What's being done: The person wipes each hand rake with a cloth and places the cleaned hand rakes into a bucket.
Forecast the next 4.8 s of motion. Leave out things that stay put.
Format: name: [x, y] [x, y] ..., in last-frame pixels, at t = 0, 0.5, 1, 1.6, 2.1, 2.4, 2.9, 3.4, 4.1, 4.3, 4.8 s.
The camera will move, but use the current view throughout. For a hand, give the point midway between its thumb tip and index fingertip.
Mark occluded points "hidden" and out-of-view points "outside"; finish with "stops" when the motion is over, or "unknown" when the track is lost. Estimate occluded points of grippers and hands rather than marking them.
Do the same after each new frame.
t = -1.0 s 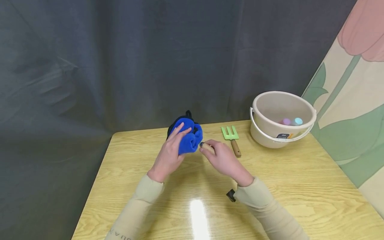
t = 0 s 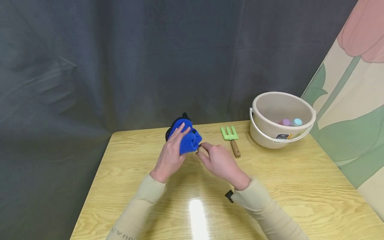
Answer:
blue cloth with black trim: [185, 136] [184, 136] [177, 136] [167, 132] [175, 133] [177, 132] [187, 141] [171, 129] stops
green claw rake with narrow neck and wooden handle: [199, 148] [196, 150] [200, 150] [200, 149] [198, 147] [198, 145] [197, 139] [195, 148] [196, 146] stops
left hand: [193, 138] [191, 136] [174, 126] [165, 128] [182, 132] [186, 139] [197, 145] [169, 125] [169, 124] [171, 125] [173, 128]

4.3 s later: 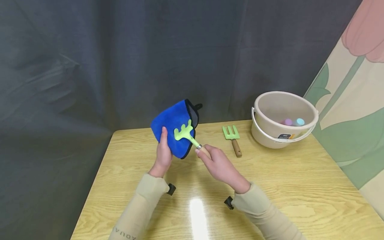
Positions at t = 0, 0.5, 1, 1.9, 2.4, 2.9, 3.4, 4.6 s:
blue cloth with black trim: [175, 127] [175, 128] [189, 136] [177, 131] [186, 132] [178, 128] [186, 129] [176, 129]
green claw rake with narrow neck and wooden handle: [197, 145] [199, 144] [200, 138] [197, 143] [198, 133] [194, 139] [195, 132] [198, 140]
left hand: [172, 125] [175, 127] [189, 133] [174, 124] [182, 128] [173, 122] [183, 127] [173, 122]
right hand: [203, 155] [203, 153] [206, 149] [203, 153] [204, 145] [200, 149] [201, 143] [204, 150]

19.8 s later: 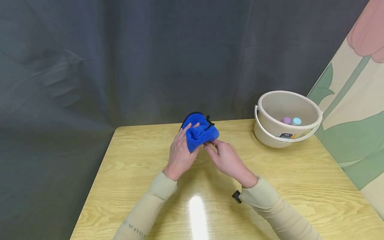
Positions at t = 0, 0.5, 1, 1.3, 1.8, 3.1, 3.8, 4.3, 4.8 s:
blue cloth with black trim: [199, 131] [189, 125] [199, 130] [200, 132] [200, 129] [188, 122] [198, 124] [184, 120] [174, 125]
left hand: [205, 133] [192, 127] [205, 134] [207, 136] [206, 132] [192, 124] [202, 126] [189, 122] [173, 118]

